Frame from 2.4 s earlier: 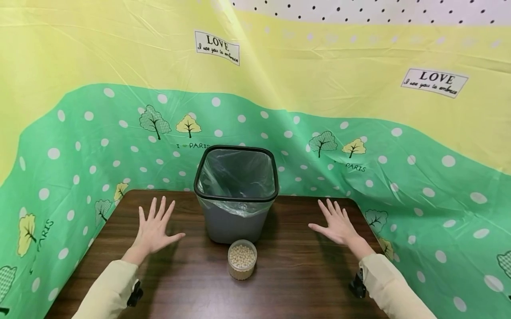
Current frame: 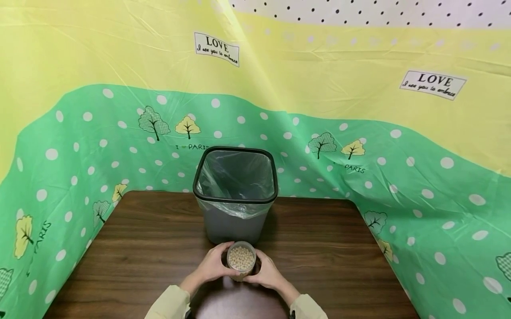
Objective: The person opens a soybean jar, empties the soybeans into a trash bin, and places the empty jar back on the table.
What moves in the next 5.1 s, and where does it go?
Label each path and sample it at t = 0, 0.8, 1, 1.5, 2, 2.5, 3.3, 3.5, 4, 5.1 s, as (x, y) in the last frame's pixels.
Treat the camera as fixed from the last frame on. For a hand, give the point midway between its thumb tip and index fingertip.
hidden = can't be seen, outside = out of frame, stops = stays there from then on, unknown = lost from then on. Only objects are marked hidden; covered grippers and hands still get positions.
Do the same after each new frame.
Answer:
clear plastic jar: (241, 263) (250, 248) (252, 243) (254, 238) (254, 241) (256, 243) (255, 241) (256, 233) (258, 237) (257, 231)
round translucent jar lid: (241, 257) (245, 244) (246, 238) (248, 233) (248, 235) (250, 234) (249, 233) (250, 227) stops
dried soybeans: (241, 260) (248, 248) (249, 243) (252, 238) (252, 240) (254, 241) (253, 239) (254, 232) (257, 235) (255, 230)
left hand: (245, 259) (247, 247) (248, 242) (249, 235) (251, 236) (250, 236) (246, 234) (249, 231) (252, 230) (248, 228)
right hand: (251, 264) (255, 250) (257, 244) (260, 239) (261, 240) (263, 240) (261, 240) (263, 233) (265, 235) (263, 231)

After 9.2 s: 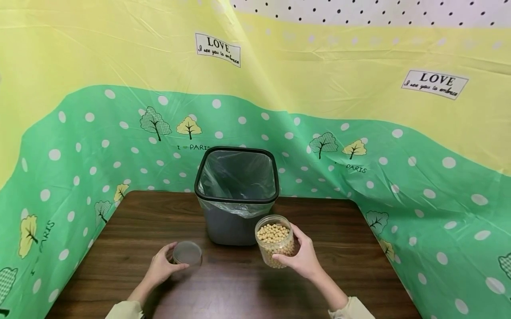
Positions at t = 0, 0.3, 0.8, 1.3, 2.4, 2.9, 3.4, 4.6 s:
clear plastic jar: (275, 241) (275, 243) (276, 244) (276, 244) (283, 243) (289, 240) (301, 211) (283, 165)
dried soybeans: (275, 239) (275, 241) (275, 241) (275, 242) (282, 241) (287, 238) (300, 208) (282, 167)
left hand: (188, 255) (191, 257) (191, 261) (189, 264) (205, 188) (209, 183) stops
right hand: (285, 239) (285, 241) (285, 242) (286, 242) (292, 242) (299, 238) (310, 208) (292, 165)

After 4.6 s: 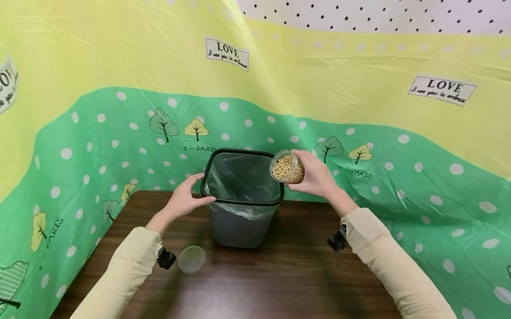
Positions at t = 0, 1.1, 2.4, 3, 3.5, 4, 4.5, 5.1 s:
clear plastic jar: (288, 167) (288, 164) (289, 157) (284, 158) (281, 159) (279, 160) (276, 156) (273, 160)
dried soybeans: (287, 169) (284, 167) (282, 164) (277, 166) (275, 169) (272, 177) hidden hidden
right hand: (298, 168) (298, 164) (298, 159) (292, 160) (289, 161) (288, 159) (285, 156) (284, 161)

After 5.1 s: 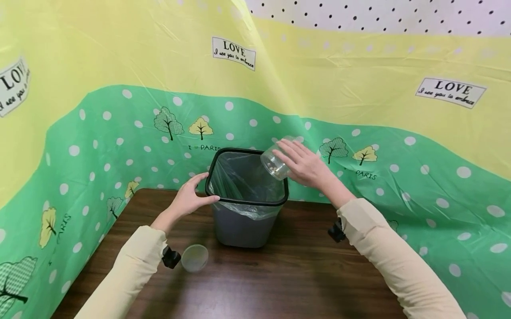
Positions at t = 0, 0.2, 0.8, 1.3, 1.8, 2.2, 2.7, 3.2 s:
clear plastic jar: (279, 160) (282, 166) (300, 162) (322, 174) (328, 199) (323, 218) (314, 234) hidden
right hand: (290, 162) (292, 164) (311, 164) (333, 176) (340, 198) (335, 218) (326, 234) unknown

